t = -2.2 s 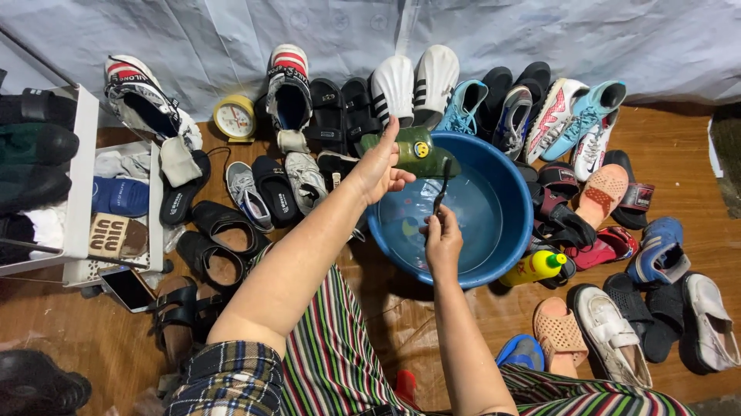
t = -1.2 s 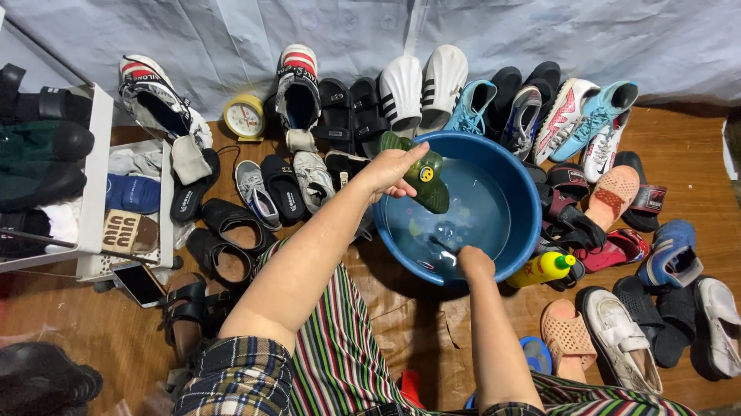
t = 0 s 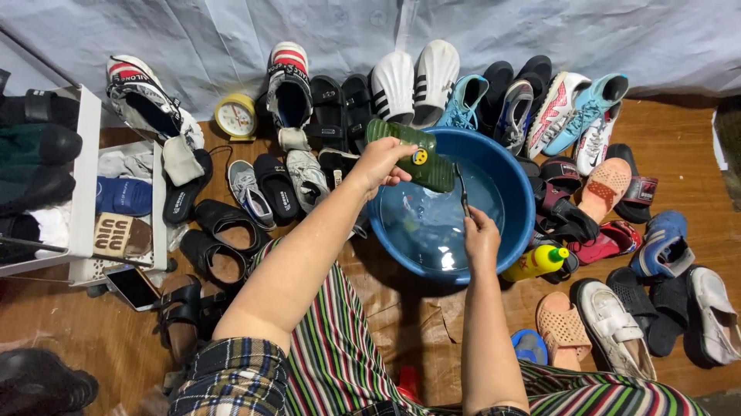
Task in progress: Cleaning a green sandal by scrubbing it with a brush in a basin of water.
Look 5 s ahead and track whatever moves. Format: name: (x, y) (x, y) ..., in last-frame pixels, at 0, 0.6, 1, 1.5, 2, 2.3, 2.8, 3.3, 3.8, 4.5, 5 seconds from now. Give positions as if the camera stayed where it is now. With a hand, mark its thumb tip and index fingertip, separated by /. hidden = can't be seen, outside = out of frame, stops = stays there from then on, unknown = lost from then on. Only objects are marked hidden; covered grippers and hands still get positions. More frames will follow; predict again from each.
green sandal with smiley badge: (415, 156) (413, 150) (411, 147) (417, 157) (417, 160) (418, 159) (417, 167) (431, 159) (441, 141) (423, 143) (434, 161)
thin black scrubbing brush: (463, 194) (438, 199) (439, 198) (446, 197) (457, 193) (447, 197) (451, 198) (449, 195) (442, 195) (470, 223) (531, 177)
left hand: (412, 148)/(403, 148) (411, 144)/(398, 142) (410, 141)/(395, 138) (416, 146)/(402, 144) (416, 150)/(403, 148) (418, 148)/(402, 146) (420, 166)/(411, 164) (441, 178)/(433, 196) (423, 140)/(433, 149) (400, 118)/(407, 134) (433, 148)/(414, 154)
right hand: (465, 220)/(467, 208) (442, 219)/(444, 205) (443, 219)/(445, 207) (448, 215)/(450, 204) (462, 218)/(463, 207) (450, 215)/(451, 203) (458, 216)/(458, 202) (450, 216)/(453, 203) (440, 211)/(446, 197) (474, 241)/(478, 234) (551, 203)/(542, 183)

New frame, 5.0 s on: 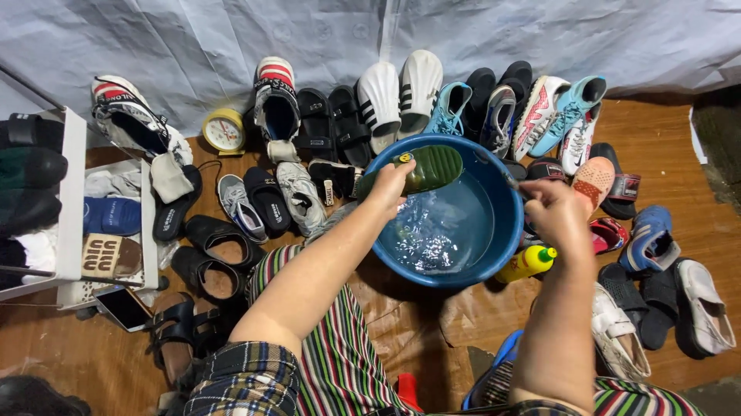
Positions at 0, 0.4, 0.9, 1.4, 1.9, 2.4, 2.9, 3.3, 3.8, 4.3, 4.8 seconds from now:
green sandal with smiley badge: (417, 170) (440, 176) (444, 176) (452, 183) (454, 189) (454, 187) (446, 182) (448, 185) (449, 182) (456, 195) (452, 194)
thin black scrubbing brush: (509, 181) (515, 164) (517, 174) (498, 195) (491, 189) (498, 181) (505, 173) (522, 183) (522, 185) (494, 204) (490, 195)
left hand: (415, 158)/(398, 164) (433, 168)/(423, 167) (431, 170)/(431, 171) (441, 176)/(435, 177) (443, 179)/(441, 185) (450, 179)/(444, 181) (437, 175)/(433, 177) (441, 177)/(437, 179) (433, 175)/(436, 179) (445, 182)/(438, 183) (447, 178)/(440, 179)
right hand: (530, 206)/(521, 187) (547, 179)/(531, 167) (548, 189)/(540, 176) (531, 206)/(516, 200) (510, 196)/(498, 191) (495, 200)/(486, 197) (535, 189)/(533, 178) (552, 196)/(541, 189) (559, 203)/(551, 189) (521, 210)/(507, 208) (488, 195)/(477, 199)

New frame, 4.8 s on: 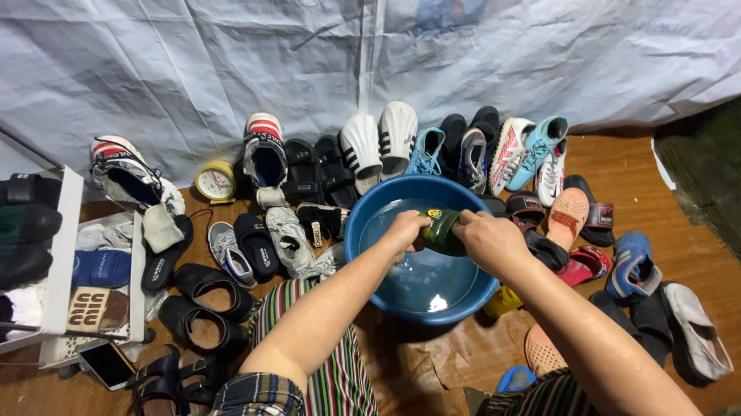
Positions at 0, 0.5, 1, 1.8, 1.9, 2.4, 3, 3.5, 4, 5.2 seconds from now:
thin black scrubbing brush: (469, 228) (464, 220) (485, 223) (472, 229) (467, 235) hidden hidden (468, 226) (489, 211) (490, 253)
left hand: (431, 215)/(425, 216) (431, 214)/(428, 217) (422, 212)/(419, 214) (427, 216)/(424, 219) (424, 217)/(419, 216) (435, 214)/(431, 216) (433, 212)/(430, 214) (425, 208)/(421, 209) (422, 208)/(417, 207) (446, 222)/(409, 213)
right hand: (468, 228)/(459, 232) (486, 223)/(476, 225) (513, 228)/(503, 227) (493, 226)/(481, 231) (489, 234)/(475, 236) (475, 224)/(467, 230) (477, 223)/(471, 231) (492, 220)/(485, 228) (513, 212)/(507, 217) (511, 256)/(513, 258)

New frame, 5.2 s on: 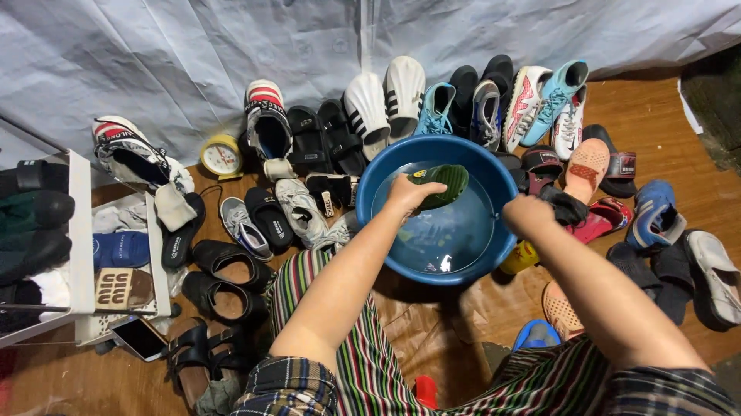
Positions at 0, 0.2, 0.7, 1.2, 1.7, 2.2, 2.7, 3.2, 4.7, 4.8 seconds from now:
green sandal with smiley badge: (432, 185) (433, 187) (433, 196) (441, 190) (447, 190) (451, 196) (453, 195) (438, 203) (431, 173) (427, 175)
thin black scrubbing brush: (497, 216) (497, 211) (499, 195) (497, 178) (465, 193) (459, 185) (478, 180) (479, 177) (455, 158) (459, 156)
left hand: (450, 187)/(413, 179) (438, 187)/(413, 178) (431, 191)/(405, 183) (443, 188)/(407, 177) (448, 191)/(412, 182) (452, 196)/(429, 189) (455, 198)/(427, 185) (427, 218)/(435, 184) (418, 169)/(413, 173) (415, 168)/(410, 172)
right hand: (519, 218)/(521, 220) (493, 232)/(494, 232) (533, 193)/(520, 194) (531, 180)/(521, 181) (490, 191)/(480, 198) (475, 190)/(473, 195) (505, 176)/(502, 178) (509, 184)/(495, 177) (446, 176)/(442, 183) (453, 172)/(445, 183)

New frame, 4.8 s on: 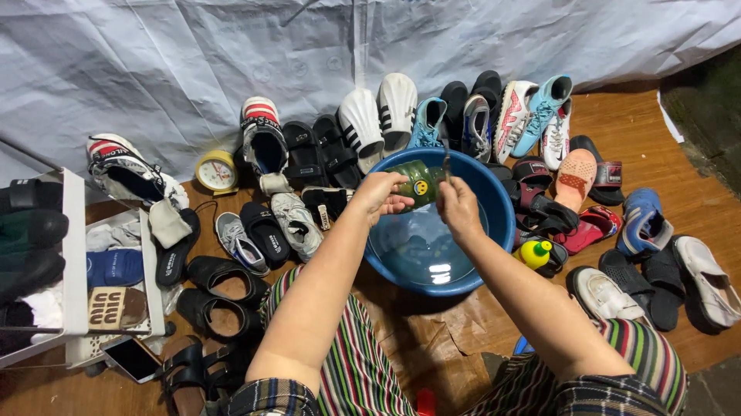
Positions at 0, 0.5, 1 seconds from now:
green sandal with smiley badge: (417, 185) (392, 181) (393, 187)
thin black scrubbing brush: (447, 165) (431, 257) (416, 208)
left hand: (405, 178)/(400, 182) (382, 172)/(372, 174) (384, 174)/(374, 175)
right hand: (443, 181)/(435, 192) (447, 265)/(448, 267) (433, 229)/(423, 209)

